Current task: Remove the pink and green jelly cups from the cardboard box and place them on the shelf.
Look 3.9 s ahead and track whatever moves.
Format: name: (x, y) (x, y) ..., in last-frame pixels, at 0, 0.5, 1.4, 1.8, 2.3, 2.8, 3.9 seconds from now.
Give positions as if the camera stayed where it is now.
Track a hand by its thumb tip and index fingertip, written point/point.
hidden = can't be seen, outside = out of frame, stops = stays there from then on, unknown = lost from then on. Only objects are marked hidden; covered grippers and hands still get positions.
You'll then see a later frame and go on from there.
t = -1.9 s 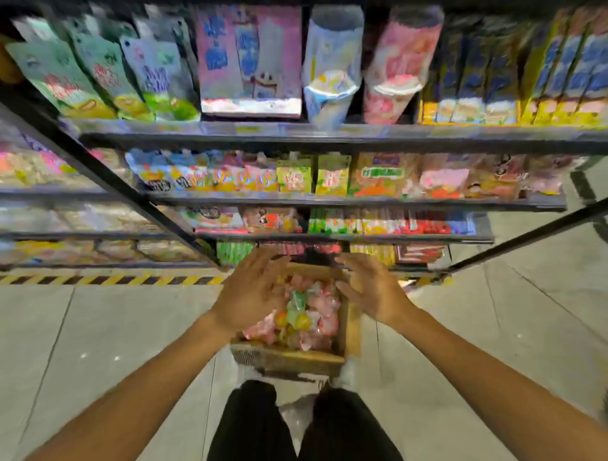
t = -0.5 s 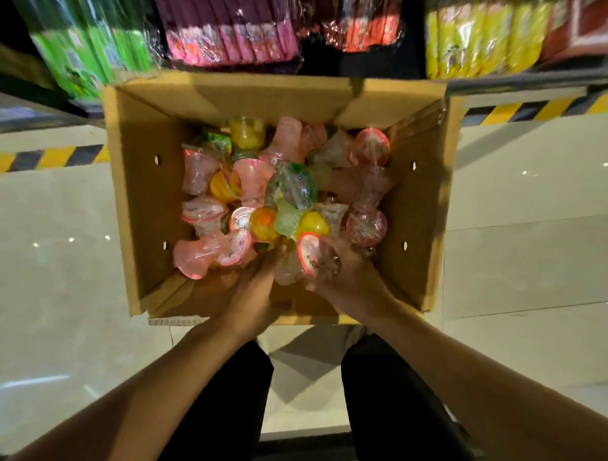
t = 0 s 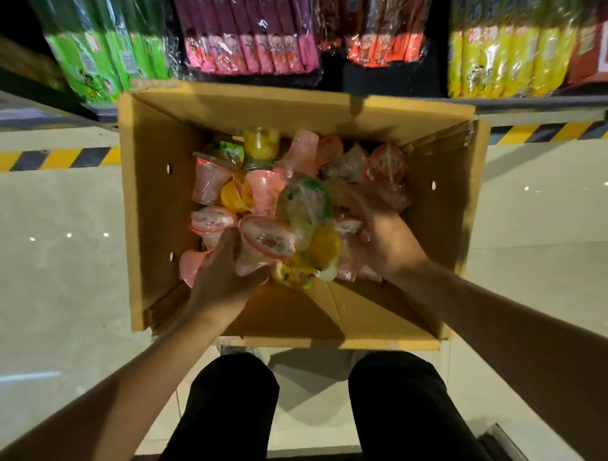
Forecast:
pale jelly cup with red-rimmed lid: (264, 243) (248, 250) hidden hidden hidden hidden hidden
green jelly cup: (305, 202) (320, 209) hidden hidden hidden hidden hidden
left hand: (277, 265)/(256, 231) (266, 269)/(239, 232) unknown
right hand: (341, 229)/(344, 192) (325, 230)/(321, 185) unknown

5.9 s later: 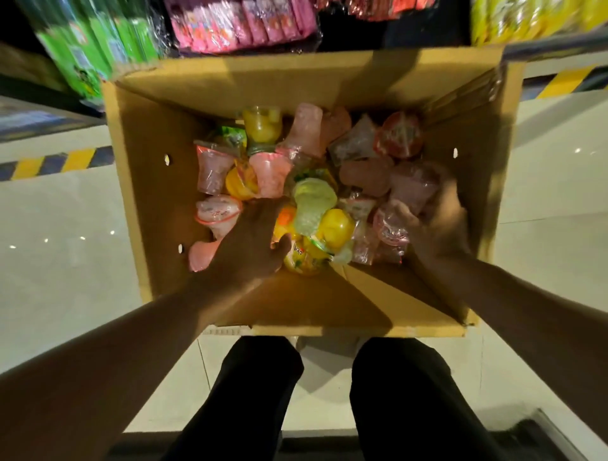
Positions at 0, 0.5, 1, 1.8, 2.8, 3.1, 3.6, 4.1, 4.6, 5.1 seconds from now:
pale jelly cup with red-rimmed lid: (355, 143) (365, 143) (374, 143) hidden hidden hidden hidden hidden hidden hidden
pink jelly cup with red lid: (413, 186) (424, 196) (436, 207) hidden hidden hidden hidden hidden hidden hidden

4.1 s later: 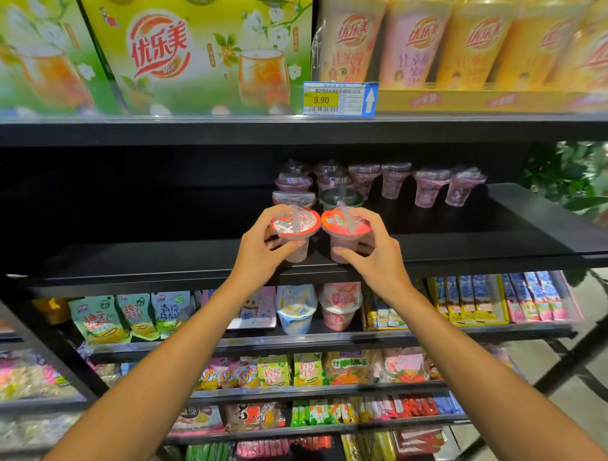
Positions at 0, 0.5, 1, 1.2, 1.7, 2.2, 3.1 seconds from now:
pale jelly cup with red-rimmed lid: (295, 232) (295, 234) (393, 221) (412, 218) (391, 202) (377, 191) (388, 200)
pink jelly cup with red lid: (345, 232) (349, 236) (437, 219) (450, 214) (428, 200) (416, 190) (426, 197)
left hand: (304, 243)/(293, 209) (304, 248)/(294, 212) (392, 234)/(386, 200) (409, 228)/(404, 201) (378, 224)/(380, 183) (376, 211)/(373, 177) (380, 291)/(370, 259)
right hand: (335, 252)/(349, 211) (341, 259)/(354, 216) (420, 239)/(435, 203) (432, 230)/(446, 199) (420, 220)/(429, 182) (416, 205)/(417, 175) (407, 281)/(402, 251)

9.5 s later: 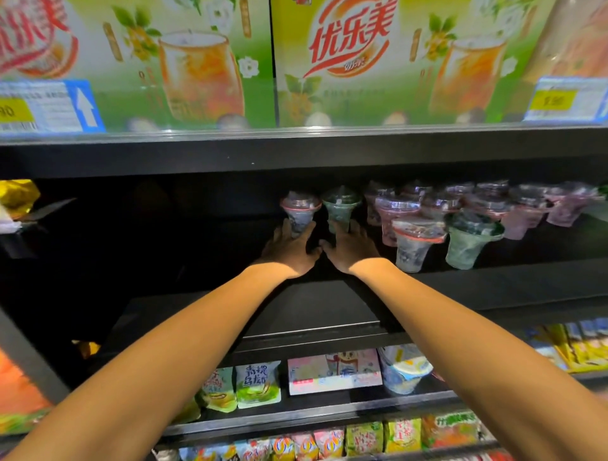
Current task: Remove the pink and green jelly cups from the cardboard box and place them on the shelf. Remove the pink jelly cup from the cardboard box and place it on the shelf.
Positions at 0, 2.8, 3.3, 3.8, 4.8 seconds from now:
left hand: (319, 248)/(312, 219) outside outside outside outside

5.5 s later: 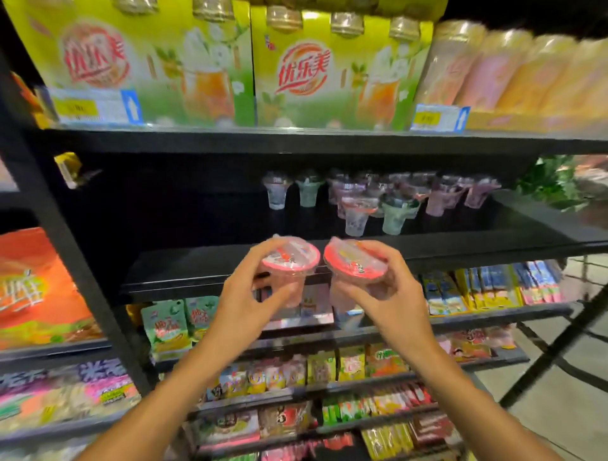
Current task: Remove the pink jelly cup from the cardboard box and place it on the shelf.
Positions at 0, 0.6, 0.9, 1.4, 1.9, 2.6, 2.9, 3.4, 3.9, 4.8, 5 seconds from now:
pink jelly cup with pink lid: (289, 267) (272, 224) (269, 218) (277, 206) (282, 206) (284, 211) (284, 211) hidden hidden hidden hidden
pink jelly cup with red lid: (354, 271) (318, 226) (310, 219) (314, 207) (315, 204) (319, 210) (319, 210) hidden hidden hidden hidden
left hand: (294, 288)/(288, 245) (277, 234)/(270, 203) (266, 233)/(266, 205) (282, 222)/(276, 188) (282, 232)/(275, 213) (283, 294)/(280, 261) outside/(300, 418) outside outside outside outside
right hand: (342, 287)/(359, 247) (309, 234)/(322, 206) (309, 228)/(318, 221) (303, 219)/(316, 208) (296, 224)/(313, 228) (334, 309)/(327, 280) (340, 441)/(328, 411) outside outside outside outside

